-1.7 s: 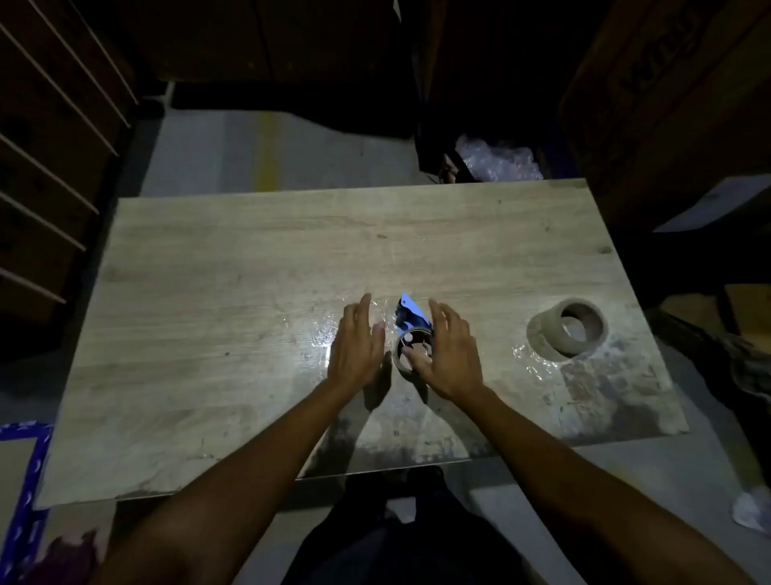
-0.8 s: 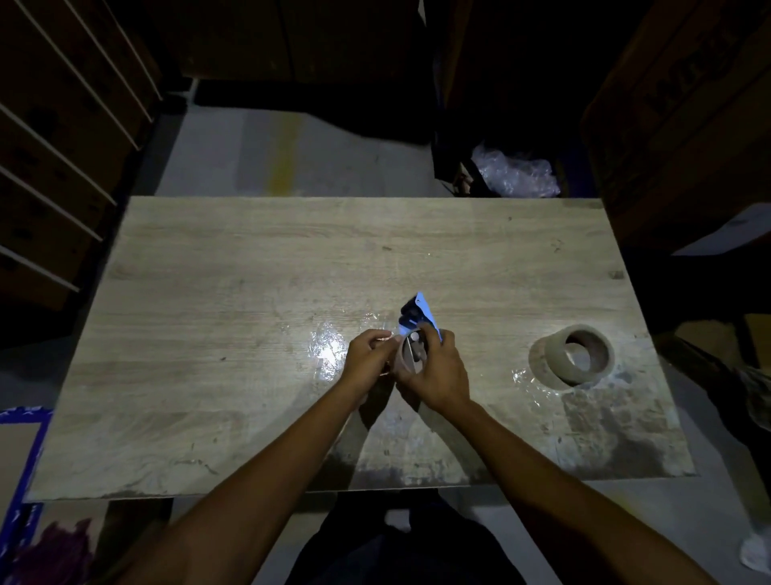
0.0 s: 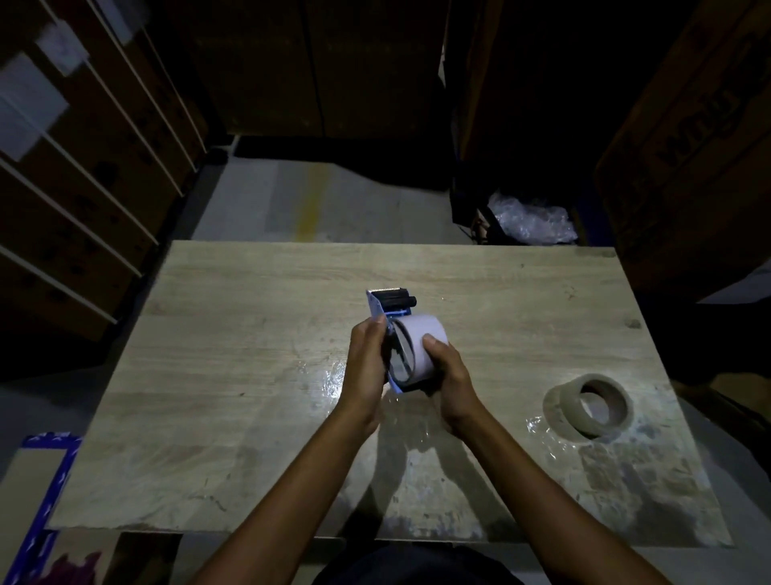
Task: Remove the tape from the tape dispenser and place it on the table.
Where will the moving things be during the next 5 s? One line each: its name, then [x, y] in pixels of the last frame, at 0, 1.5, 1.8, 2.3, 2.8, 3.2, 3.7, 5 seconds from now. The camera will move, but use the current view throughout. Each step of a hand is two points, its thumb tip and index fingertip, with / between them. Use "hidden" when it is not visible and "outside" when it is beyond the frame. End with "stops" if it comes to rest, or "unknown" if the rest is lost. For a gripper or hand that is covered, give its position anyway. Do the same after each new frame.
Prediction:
blue tape dispenser: [389, 323] [417, 295] [414, 293] [411, 289] [421, 292] [420, 293] [397, 273] [389, 287]
nearly empty tape roll: [417, 350] [415, 329] [402, 332] [395, 328] [424, 331] [425, 340] [407, 321] [424, 305]
left hand: [379, 321]/[389, 319] [414, 309]/[419, 300] [410, 300]/[417, 306] [390, 275]/[415, 288] [412, 283]/[436, 298] [383, 262]/[437, 303] [378, 285]/[399, 286] [357, 267]/[397, 273]
right hand: [419, 342]/[399, 331] [387, 347]/[447, 286] [379, 350]/[433, 296] [392, 343]/[420, 295] [461, 303]/[447, 283] [462, 273]/[443, 270] [417, 291]/[425, 271] [415, 329]/[416, 269]

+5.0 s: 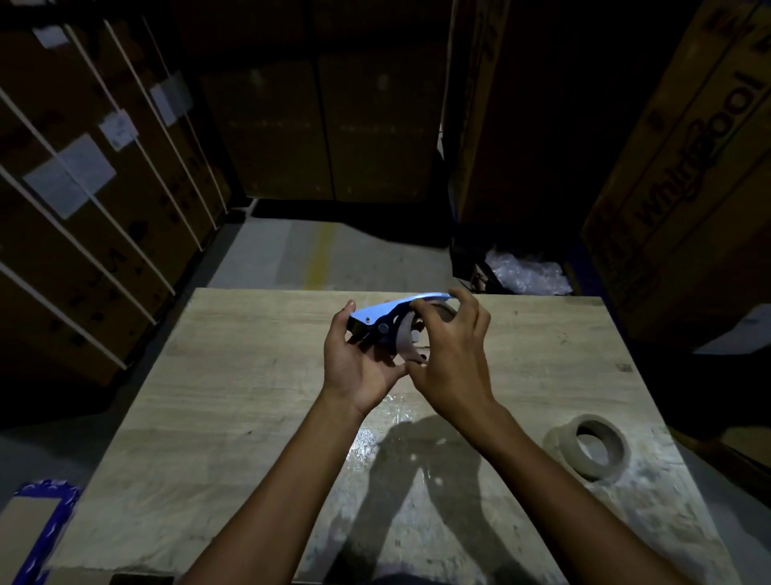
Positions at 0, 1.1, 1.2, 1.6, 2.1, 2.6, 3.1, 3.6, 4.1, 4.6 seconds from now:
blue tape dispenser: [392, 321] [382, 326] [374, 329] [386, 322] [393, 322] [392, 362] [397, 397] [392, 400] [406, 415] [406, 415]
nearly empty tape roll: [420, 334] [430, 328] [423, 323] [448, 322] [459, 331] [431, 363] [418, 400] [408, 408] [412, 368] [442, 329]
left hand: [365, 304]/[398, 310] [361, 309]/[381, 305] [355, 311]/[376, 311] [364, 304]/[383, 301] [391, 313]/[385, 305] [383, 358]/[396, 358] [388, 416]/[395, 400] [381, 407]/[388, 401] [392, 345]/[417, 339] [430, 326]/[430, 299]
right hand: [414, 360]/[414, 306] [406, 342]/[435, 280] [403, 337]/[437, 271] [460, 315]/[443, 296] [483, 320]/[455, 315] [432, 353]/[429, 343] [405, 388]/[431, 376] [395, 402]/[425, 381] [396, 385]/[433, 331] [427, 351]/[460, 297]

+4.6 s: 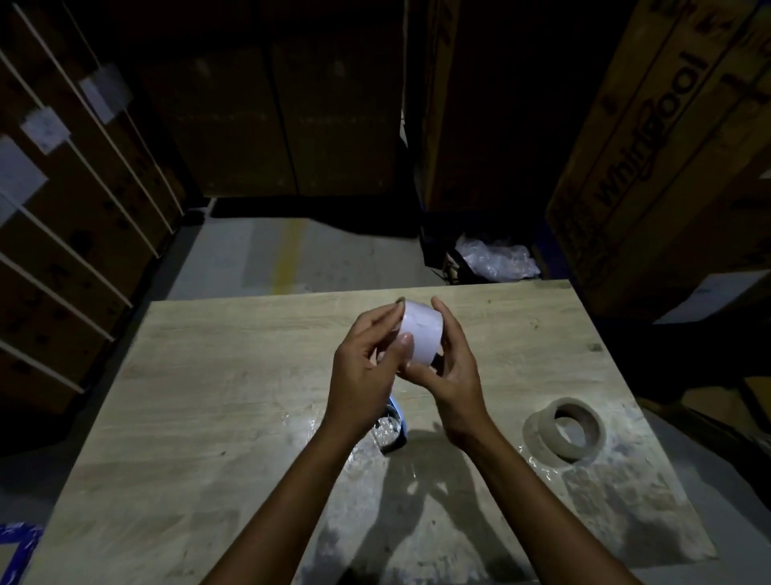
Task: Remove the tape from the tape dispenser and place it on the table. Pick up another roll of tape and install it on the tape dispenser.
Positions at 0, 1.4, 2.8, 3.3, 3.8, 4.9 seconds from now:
nearly empty tape roll: [417, 333] [544, 359] stops
full clear tape roll: [571, 431] [571, 431] [572, 421] [521, 383] [401, 360] [360, 356]
left hand: [404, 333]/[402, 304] [535, 365]/[537, 349] [558, 429]/[567, 408] [496, 389]/[487, 362] [381, 362]/[375, 331] [346, 359]/[346, 336]
right hand: [403, 359]/[433, 298] [536, 370]/[564, 342] [550, 437]/[598, 404] [500, 403]/[547, 355] [405, 385]/[411, 345] [355, 341]/[351, 332]

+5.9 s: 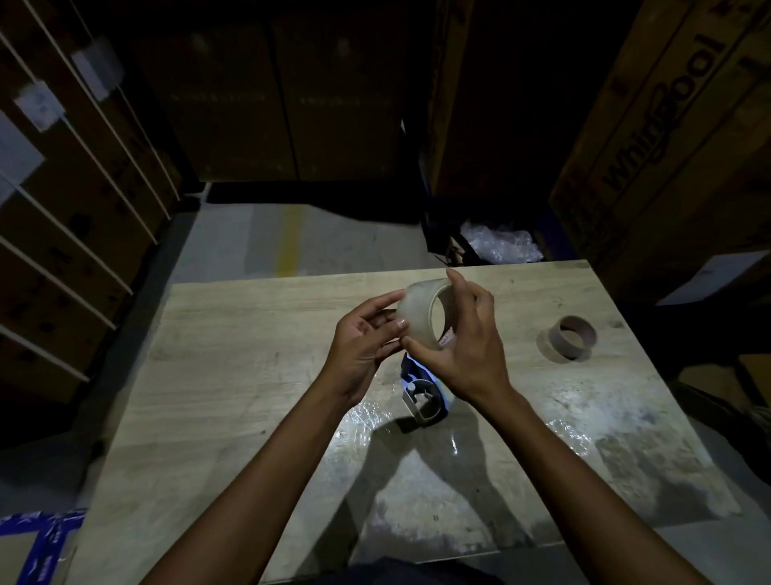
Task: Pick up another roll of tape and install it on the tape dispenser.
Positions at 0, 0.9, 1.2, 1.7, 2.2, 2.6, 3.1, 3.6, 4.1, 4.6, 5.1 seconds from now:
blue tape dispenser: [423, 387] [417, 380] [420, 378] [444, 355] [470, 292] [468, 298] [446, 289] [434, 268] [439, 261] [432, 259] [439, 250]
full clear tape roll: [428, 315] [459, 381] [461, 379] [491, 346] [550, 274] [535, 256] [522, 255] [496, 289] [488, 290] [487, 289] [482, 280]
left hand: [407, 321]/[405, 293] [425, 401]/[405, 384] [420, 394]/[407, 382] [459, 373]/[453, 355] [493, 310]/[475, 280] [481, 328]/[479, 297] [470, 308]/[459, 278] [467, 282]/[439, 255] [475, 287]/[451, 257] [456, 294]/[435, 258] [464, 286]/[435, 243]
right hand: [406, 339]/[451, 268] [458, 367]/[455, 367] [453, 367]/[452, 358] [484, 348]/[504, 308] [560, 266]/[568, 249] [549, 246]/[541, 234] [510, 259]/[548, 209] [482, 309]/[512, 234] [485, 285]/[497, 244] [485, 280]/[481, 255] [480, 269]/[479, 244]

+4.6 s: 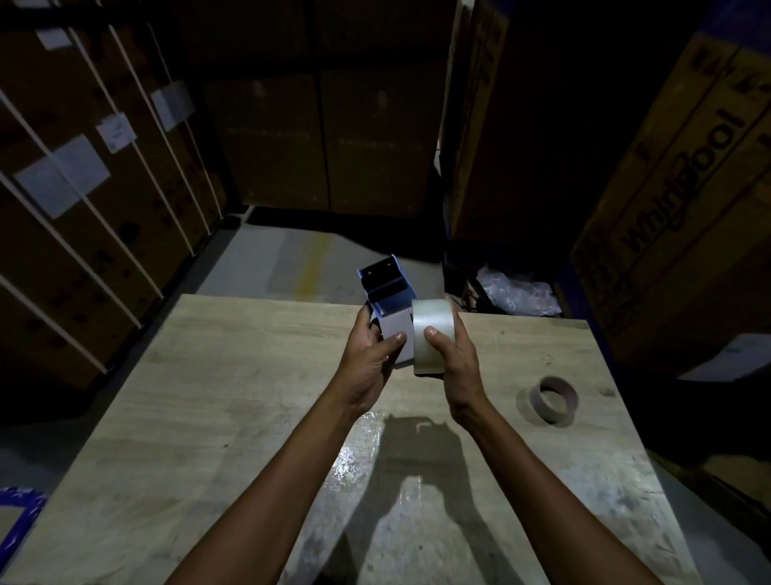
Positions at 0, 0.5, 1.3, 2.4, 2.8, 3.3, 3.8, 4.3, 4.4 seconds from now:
blue tape dispenser: [390, 302] [394, 294] [397, 283] [398, 292] [397, 284] [394, 292] [395, 301] [392, 310] [393, 313]
full clear tape roll: [434, 337] [430, 327] [412, 326] [407, 337] [401, 330] [403, 329] [401, 345] [398, 358] [399, 362]
left hand: [404, 338]/[392, 301] [407, 331]/[391, 287] [389, 305]/[381, 283] [367, 300]/[389, 306] [375, 298]/[411, 295] [414, 350]/[391, 291] [409, 361]/[388, 298] [406, 343]/[401, 309] [407, 346]/[401, 314]
right hand: [426, 329]/[439, 303] [422, 317]/[437, 293] [397, 319]/[421, 292] [397, 334]/[430, 293] [390, 325]/[419, 284] [400, 309]/[420, 278] [401, 309]/[401, 308] [394, 315]/[398, 316] [395, 321]/[399, 323]

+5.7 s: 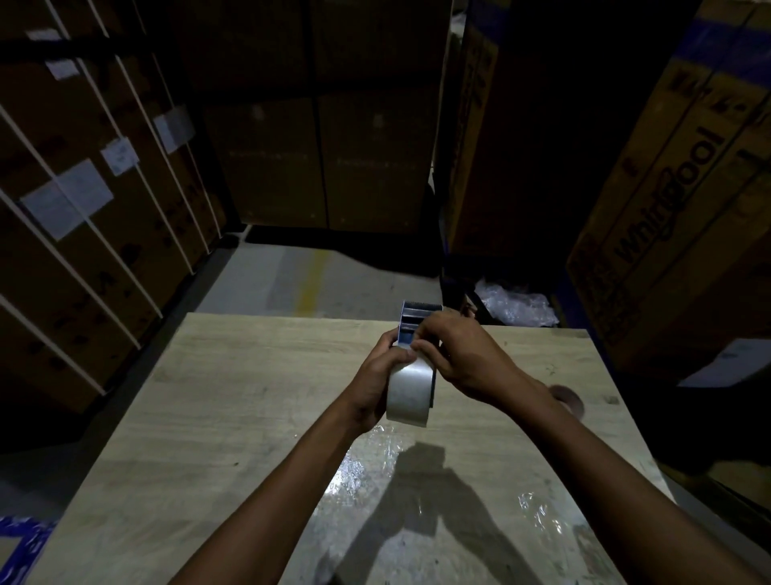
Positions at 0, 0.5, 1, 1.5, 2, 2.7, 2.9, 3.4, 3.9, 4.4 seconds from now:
blue tape dispenser: [413, 335] [417, 338] [407, 341] [402, 344] [399, 335] [411, 352] [414, 353] [422, 350] [426, 354] [429, 366]
full clear tape roll: [411, 386] [413, 391] [413, 398] [417, 397] [408, 393] [400, 414] [399, 414] [402, 411] [409, 417] [414, 430]
left hand: [414, 355]/[421, 335] [419, 357]/[421, 337] [407, 347]/[418, 354] [424, 391]/[407, 342] [417, 387]/[407, 332] [425, 371]/[423, 332] [428, 373]/[427, 334] [435, 381]/[437, 331] [434, 371]/[431, 332] [433, 388]/[438, 335]
right hand: [413, 341]/[417, 345] [414, 358]/[412, 343] [407, 359]/[411, 364] [405, 335]/[411, 336] [405, 328]/[406, 321] [415, 297]/[417, 305] [418, 298]/[420, 308] [436, 287]/[435, 297] [440, 311]/[432, 318] [439, 344]/[442, 337]

